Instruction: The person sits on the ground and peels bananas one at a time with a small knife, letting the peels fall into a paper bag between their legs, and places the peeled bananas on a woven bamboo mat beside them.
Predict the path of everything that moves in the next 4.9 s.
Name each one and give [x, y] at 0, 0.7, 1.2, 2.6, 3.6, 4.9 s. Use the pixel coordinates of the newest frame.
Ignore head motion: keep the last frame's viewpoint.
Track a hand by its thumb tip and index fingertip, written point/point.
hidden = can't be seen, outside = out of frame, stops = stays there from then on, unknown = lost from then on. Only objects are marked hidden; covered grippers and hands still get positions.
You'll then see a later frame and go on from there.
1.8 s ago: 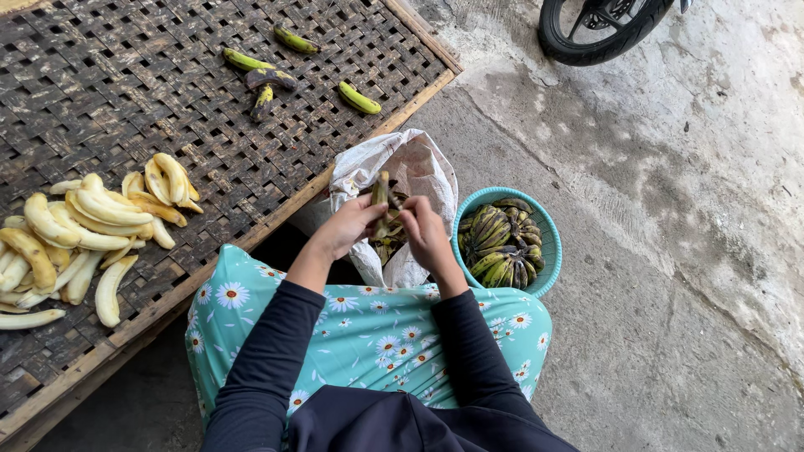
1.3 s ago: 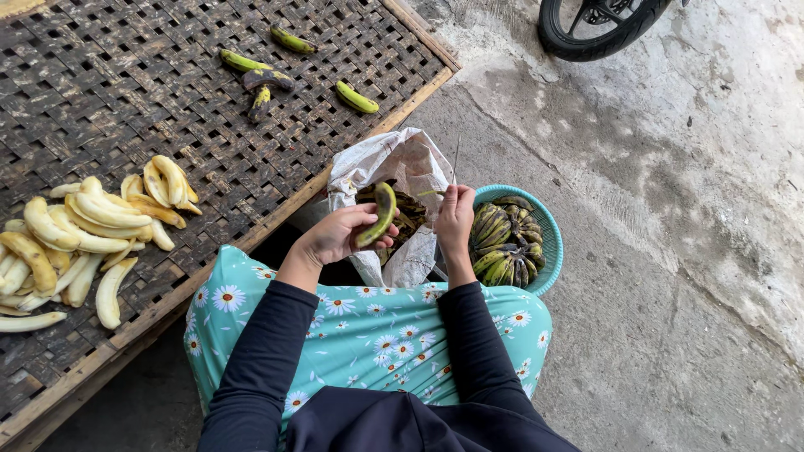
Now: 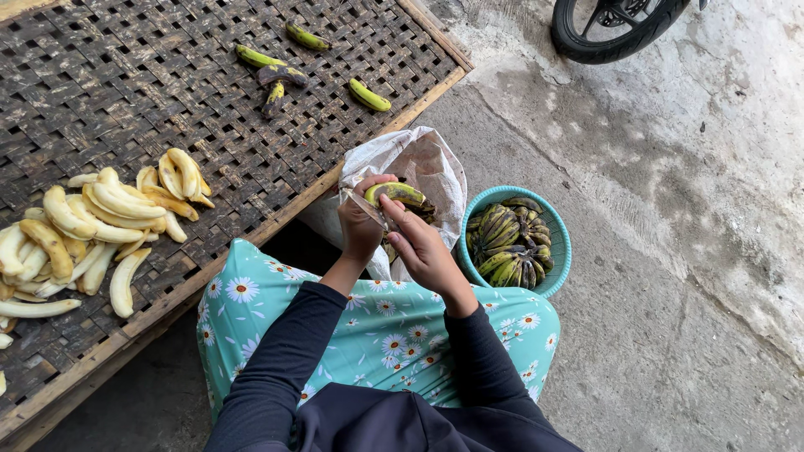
small kitchen knife: [372, 212] [434, 185] [441, 184] [449, 180] [420, 191] [351, 221]
small green-skinned banana: [396, 192] [379, 193] [391, 193] [368, 195] [392, 206] [345, 201]
left hand: [393, 195]/[386, 179] [390, 193]/[377, 179] [397, 193]/[396, 177] [330, 171]/[348, 175] [403, 230]/[400, 180] [315, 172]/[330, 173]
right hand: [390, 234]/[383, 198] [438, 203]/[429, 181] [416, 202]/[430, 174] [433, 202]/[435, 188] [421, 210]/[424, 203] [369, 239]/[361, 207]

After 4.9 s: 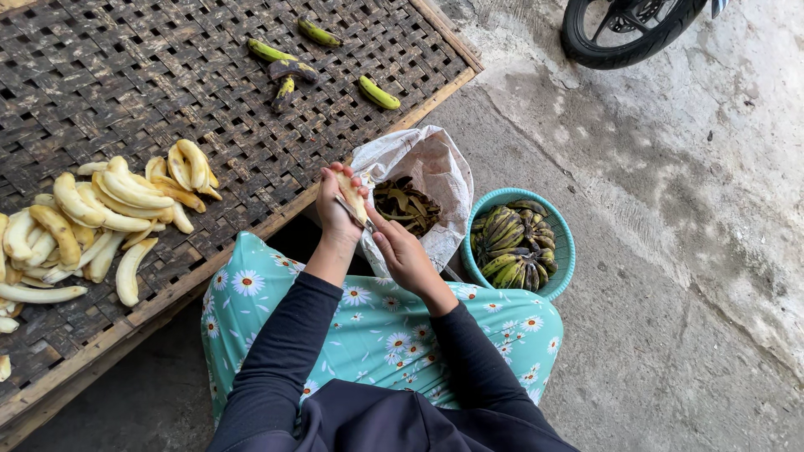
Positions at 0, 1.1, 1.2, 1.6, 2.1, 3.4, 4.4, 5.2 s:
small kitchen knife: [357, 217] [448, 173] [449, 184] [457, 186] [451, 188] [396, 204] [438, 222] [404, 188]
small green-skinned banana: [352, 197] [343, 166] [281, 143] [180, 161] stops
blackened banana: [294, 69] [294, 69] [294, 69] [294, 69] hidden [393, 179] [392, 190] [412, 193]
left hand: [322, 168]/[337, 169] [364, 177]/[356, 167] [292, 160]/[277, 145] [278, 91]/[268, 65] [303, 72]/[300, 56] [398, 189]/[401, 189] [378, 184]/[394, 189] [416, 208]/[407, 175]
right hand: [374, 235]/[367, 203] [440, 207]/[455, 169] [453, 210]/[471, 172] [456, 208]/[476, 178] [452, 210]/[470, 181] [405, 225]/[415, 187] [433, 195]/[441, 195] [411, 211]/[427, 176]

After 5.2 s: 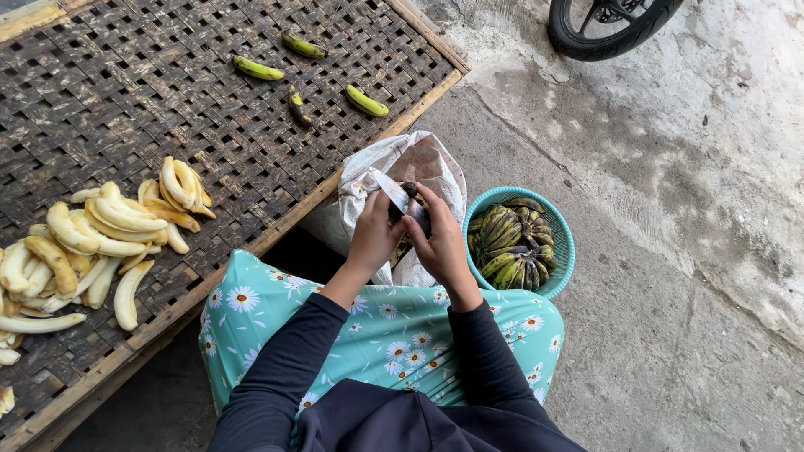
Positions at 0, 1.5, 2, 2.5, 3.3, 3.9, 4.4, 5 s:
small kitchen knife: [397, 196] [382, 216] [446, 187] [444, 187] [441, 188] [399, 202] [437, 189] [436, 188]
blackened banana: [404, 201] [376, 185] [397, 222] [386, 196] [394, 207] [392, 212] [391, 203] [412, 214]
left hand: [410, 214]/[399, 183] [373, 183]/[378, 172] [386, 211]/[415, 205] [373, 186]/[395, 187] [386, 192]/[412, 195] [386, 197]/[403, 201] [389, 196]/[400, 191] [415, 215]/[411, 201]
right hand: [405, 218]/[419, 183] [399, 240]/[398, 198] [449, 204]/[448, 175] [426, 216]/[428, 181] [441, 203]/[444, 176] [416, 223]/[409, 193] [442, 198]/[436, 177] [424, 200]/[421, 205]

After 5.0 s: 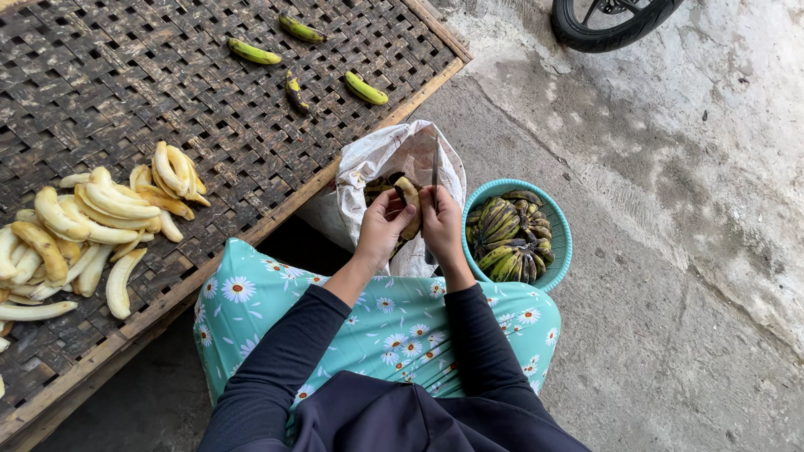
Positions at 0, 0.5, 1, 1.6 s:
small kitchen knife: [435, 180] [428, 184] [434, 184] [466, 173]
blackened banana: [410, 205] [389, 185] [387, 194] [384, 208]
left hand: [413, 207]/[409, 192] [385, 192]/[387, 181] [387, 194]/[394, 187] [385, 204]/[388, 176]
right hand: [422, 191]/[419, 196] [410, 205]/[410, 197] [416, 199]/[411, 200] [448, 185]/[443, 189]

